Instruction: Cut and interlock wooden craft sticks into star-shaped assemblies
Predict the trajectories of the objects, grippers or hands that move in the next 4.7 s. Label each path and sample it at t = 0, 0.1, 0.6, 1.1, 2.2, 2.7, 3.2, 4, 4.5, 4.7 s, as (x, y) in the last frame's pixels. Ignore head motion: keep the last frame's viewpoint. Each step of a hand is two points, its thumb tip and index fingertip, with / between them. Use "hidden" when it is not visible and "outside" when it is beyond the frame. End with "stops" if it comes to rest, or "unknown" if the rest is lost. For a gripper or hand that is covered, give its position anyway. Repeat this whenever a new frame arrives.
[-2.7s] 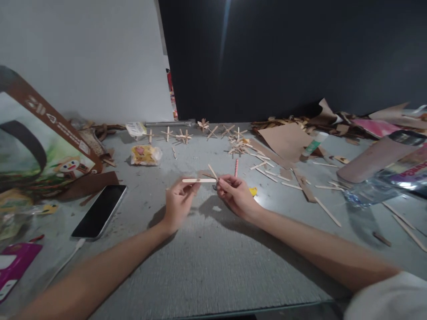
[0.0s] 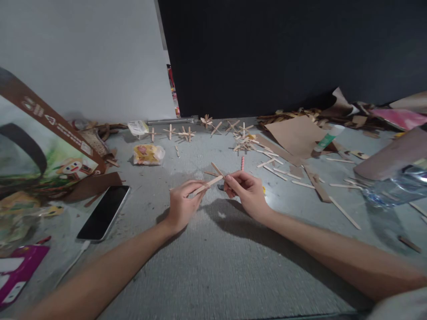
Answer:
wooden craft stick: (220, 172) (219, 173) (220, 173) (220, 173) (221, 176) (219, 178) (217, 178) (216, 179) stops
left hand: (209, 187)/(210, 190) (209, 187)/(210, 190) (209, 188)/(211, 192) (208, 188)/(210, 192) (210, 193)/(211, 196) (210, 191)/(211, 196) (211, 188)/(209, 200) (211, 190)/(209, 202) (210, 191)/(211, 199) (209, 192)/(211, 196)
right hand: (226, 176)/(227, 185) (226, 176)/(227, 185) (226, 176)/(226, 183) (225, 176)/(226, 185) (223, 180)/(223, 185) (224, 180)/(224, 185) (221, 182)/(222, 188) (221, 185)/(219, 189) (220, 189)/(217, 190) (218, 191)/(216, 191)

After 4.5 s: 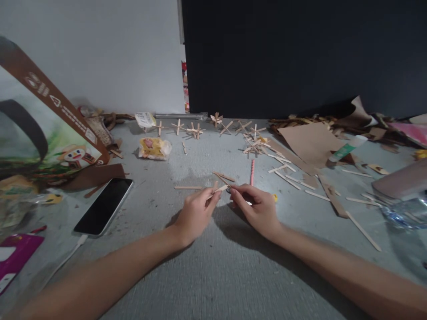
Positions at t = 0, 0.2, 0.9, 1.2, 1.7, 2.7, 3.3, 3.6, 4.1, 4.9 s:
left hand: (220, 193)/(219, 201) (219, 193)/(219, 198) (218, 192)/(218, 194) (217, 191)/(217, 195) (217, 189)/(217, 194) (217, 189)/(218, 193) (218, 189)/(221, 186) (220, 187)/(222, 183) (219, 187)/(212, 173) (218, 188)/(210, 170)

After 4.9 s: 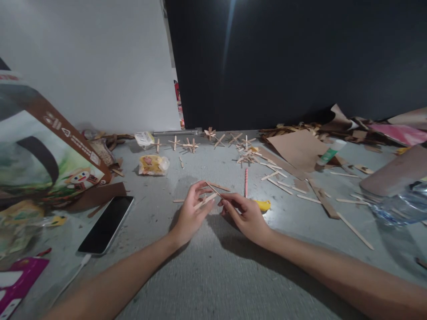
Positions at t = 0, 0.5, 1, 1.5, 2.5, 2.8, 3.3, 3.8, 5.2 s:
cross of two wooden craft sticks: (206, 200) (205, 200) (206, 200) (206, 200) (216, 197) (220, 201) stops
wooden craft stick: (217, 194) (216, 194) (216, 194) (217, 195) (223, 200) (227, 204) stops
left hand: (214, 199)/(207, 183) (213, 197)/(207, 182) (214, 198)/(206, 181) (215, 198)/(215, 205) (214, 200)/(216, 211) (216, 204)/(218, 215) stops

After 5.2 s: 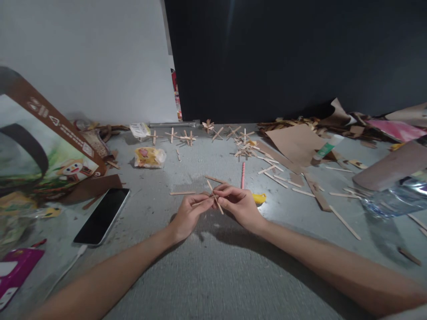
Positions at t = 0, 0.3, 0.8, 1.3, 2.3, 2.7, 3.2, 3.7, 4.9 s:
cross of two wooden craft sticks: (215, 196) (214, 198) (209, 197) (212, 192) (215, 194) (216, 199) (218, 202) (221, 204) (221, 207)
wooden craft stick: (222, 199) (222, 200) (223, 196) (226, 197) (225, 200) (226, 206) (229, 205) (230, 208) (229, 213)
left hand: (214, 199)/(215, 208) (215, 199)/(216, 208) (216, 195)/(214, 201) (212, 196)/(205, 195) (210, 188)/(207, 185) (217, 193)/(216, 198) (221, 199)/(217, 206) stops
right hand: (217, 201)/(215, 198) (216, 202)/(215, 200) (219, 191)/(218, 193) (225, 185)/(224, 188) (222, 189)/(220, 186) (223, 191)/(220, 189) (222, 190)/(219, 191) (223, 192)/(222, 198) (220, 202)/(221, 202)

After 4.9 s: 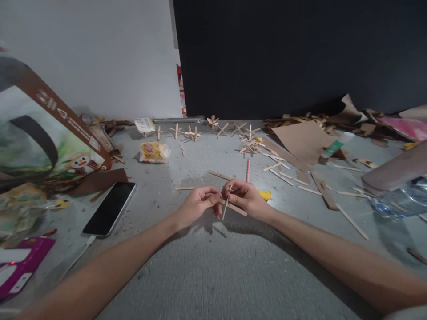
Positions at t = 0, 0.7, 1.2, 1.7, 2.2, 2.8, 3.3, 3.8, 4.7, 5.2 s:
cross of two wooden craft sticks: (226, 202) (226, 201) (225, 204) (211, 182) (205, 180) (223, 194) (222, 198) (211, 183) stops
wooden craft stick: (235, 208) (234, 206) (238, 213) (222, 175) (210, 175) (231, 195) (233, 194) (241, 188) (227, 189) (228, 186)
yellow and black utility knife: (264, 196) (264, 196) (264, 196) (240, 190) (249, 182) (261, 187) (265, 183) (280, 185) (241, 196) (238, 199)
left hand: (225, 195)/(222, 203) (226, 193)/(223, 205) (229, 202)/(220, 214) (214, 181)/(211, 192) (210, 181)/(209, 189) (231, 201)/(230, 199) (230, 198)/(226, 205) (204, 178)/(202, 182) (226, 195)/(226, 201) (226, 193)/(224, 206)
right hand: (226, 197)/(226, 197) (225, 197)/(227, 198) (224, 201)/(226, 201) (233, 181)/(235, 175) (246, 183)/(248, 183) (237, 185)/(242, 193) (239, 182)/(246, 193) (253, 179)/(255, 184) (240, 201)/(230, 194) (239, 198)/(225, 193)

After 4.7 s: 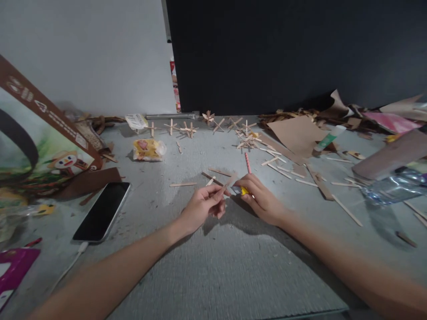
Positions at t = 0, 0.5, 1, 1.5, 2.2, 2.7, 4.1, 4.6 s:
left hand: (228, 191)/(228, 197) (229, 189)/(226, 202) (230, 191)/(231, 202) (231, 192)/(231, 203) (232, 192)/(232, 203) (230, 192)/(229, 204) stops

